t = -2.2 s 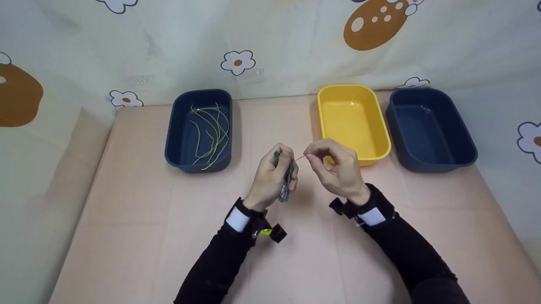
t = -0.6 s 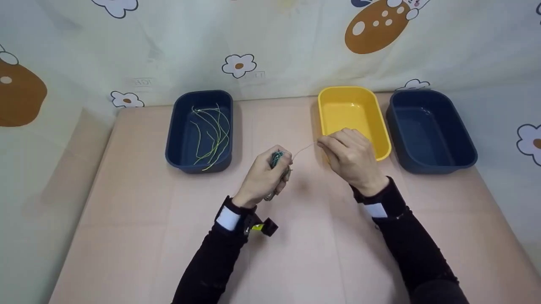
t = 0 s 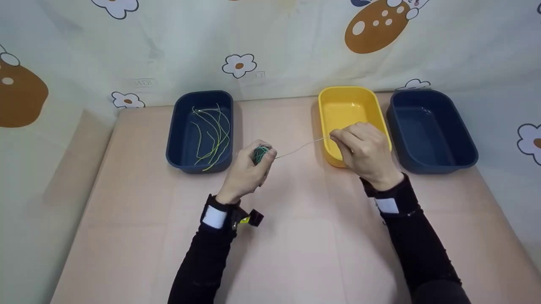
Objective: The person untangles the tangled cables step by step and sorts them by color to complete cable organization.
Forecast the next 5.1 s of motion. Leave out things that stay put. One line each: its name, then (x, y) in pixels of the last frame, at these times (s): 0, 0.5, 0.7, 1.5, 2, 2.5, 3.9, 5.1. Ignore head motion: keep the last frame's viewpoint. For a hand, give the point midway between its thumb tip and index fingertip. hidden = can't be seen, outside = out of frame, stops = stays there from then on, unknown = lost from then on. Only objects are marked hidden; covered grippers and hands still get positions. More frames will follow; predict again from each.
bundle of green and white cables: (261, 155) (264, 159) (258, 155) (220, 151) (215, 152) (216, 152) (227, 155) (234, 158)
thin white cable: (303, 146) (308, 145) (304, 143) (276, 146) (278, 144) (299, 140) (415, 132) (401, 132)
left hand: (273, 158) (269, 162) (264, 157) (208, 133) (201, 134) (207, 133) (226, 137) (232, 141)
right hand: (329, 136) (338, 132) (338, 132) (320, 148) (330, 142) (347, 132) (447, 145) (421, 146)

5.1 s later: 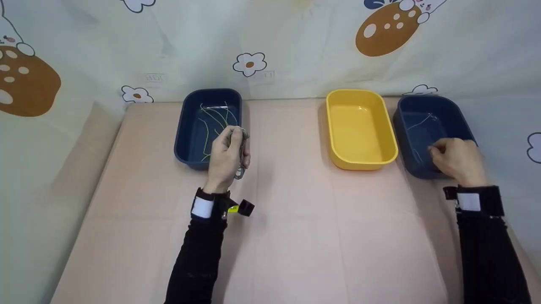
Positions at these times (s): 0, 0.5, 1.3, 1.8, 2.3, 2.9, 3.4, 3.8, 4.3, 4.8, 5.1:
bundle of green and white cables: (242, 154) (246, 160) (268, 164) (274, 167) (275, 171) (273, 160) (264, 164) (271, 160) (273, 163) (273, 171) (276, 167)
thin green cable: hidden hidden hidden hidden hidden (279, 159) (275, 164) (278, 160) (281, 155) (287, 147) (290, 146)
left hand: (241, 136) (246, 142) (270, 150) (273, 156) (276, 160) (274, 152) (265, 147) (273, 151) (274, 153) (278, 159) (279, 161)
right hand: (428, 150) (377, 144) (285, 158) (278, 162) (276, 166) (285, 158) (280, 166) (274, 167) (286, 157) (298, 141) (304, 138)

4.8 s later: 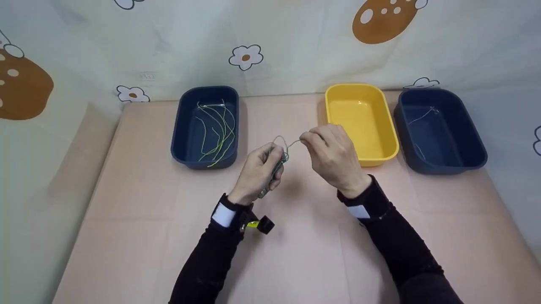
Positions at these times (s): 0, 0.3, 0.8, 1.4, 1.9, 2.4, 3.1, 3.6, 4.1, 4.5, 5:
bundle of green and white cables: (275, 169) (277, 165) (276, 158) (253, 147) (260, 147) (243, 141) (228, 145) (242, 140) (249, 143) (228, 145) (203, 144)
thin green cable: (287, 145) (291, 144) (295, 146) (282, 140) (288, 140) (275, 143) (257, 159) (279, 144) (280, 144) (260, 155) (248, 167)
left hand: (279, 157) (280, 159) (286, 163) (261, 144) (269, 150) (246, 132) (217, 129) (249, 133) (260, 140) (222, 125) (191, 123)
right hand: (298, 139) (305, 136) (311, 130) (303, 141) (310, 133) (296, 145) (284, 168) (310, 137) (314, 135) (290, 164) (285, 186)

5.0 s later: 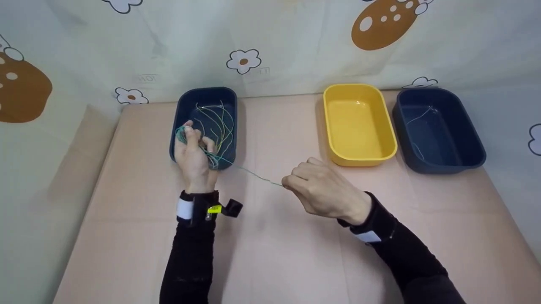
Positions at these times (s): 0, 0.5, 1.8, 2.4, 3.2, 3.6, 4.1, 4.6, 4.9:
bundle of green and white cables: (201, 147) (203, 146) (215, 146) (219, 147) (224, 149) (228, 150) (231, 154) (237, 157) (242, 161)
thin green cable: (246, 170) (258, 159) (363, 82) (340, 119) (334, 127) (333, 126) (333, 133) (338, 138) (338, 138)
left hand: (190, 126) (187, 127) (206, 125) (211, 125) (218, 125) (222, 127) (227, 132) (233, 135) (238, 137)
right hand: (283, 188) (302, 169) (390, 116) (367, 138) (359, 154) (359, 149) (357, 149) (349, 142) (319, 148)

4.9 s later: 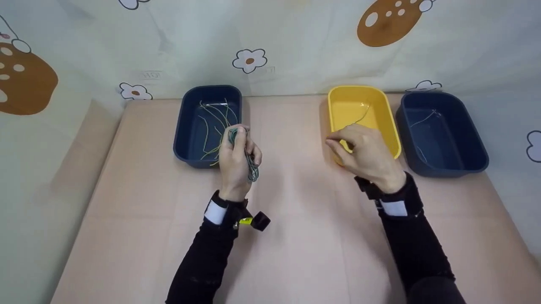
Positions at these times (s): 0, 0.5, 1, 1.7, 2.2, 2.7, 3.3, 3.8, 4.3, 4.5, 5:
bundle of green and white cables: (247, 155) (250, 157) (250, 156) (235, 151) (229, 152) (219, 151) (204, 151) (198, 150) (202, 150) stops
thin green cable: hidden hidden hidden (259, 176) (253, 173) (250, 176) (253, 168) (254, 164) (262, 167) (264, 164) (272, 165)
left hand: (243, 131) (247, 133) (252, 136) (227, 126) (215, 127) (203, 127) (184, 129) (176, 127) (180, 127) (182, 124) (185, 122)
right hand: (324, 144) (262, 170) (258, 170) (269, 181) (258, 177) (264, 184) (281, 179) (284, 174) (296, 178) (301, 176) (311, 179)

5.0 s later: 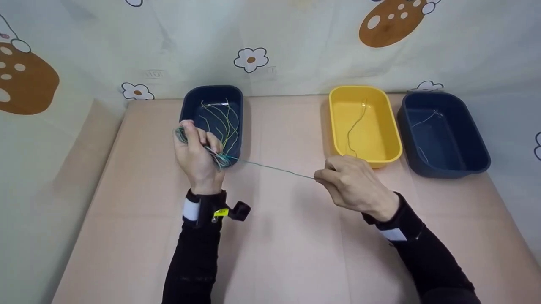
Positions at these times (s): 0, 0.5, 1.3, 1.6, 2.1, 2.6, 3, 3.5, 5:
bundle of green and white cables: (207, 149) (220, 145) (220, 141) (220, 141) (216, 142) (208, 143) (218, 144) (222, 145) (232, 149)
thin green cable: (273, 168) (282, 165) (284, 159) (286, 156) (287, 153) (341, 116) (342, 95) (372, 105) (347, 124)
left hand: (188, 125) (210, 122) (207, 119) (209, 118) (207, 117) (203, 119) (217, 121) (221, 123) (236, 127)
right hand: (312, 181) (325, 175) (325, 168) (330, 164) (343, 154) (383, 131) (400, 123) (413, 137) (380, 157)

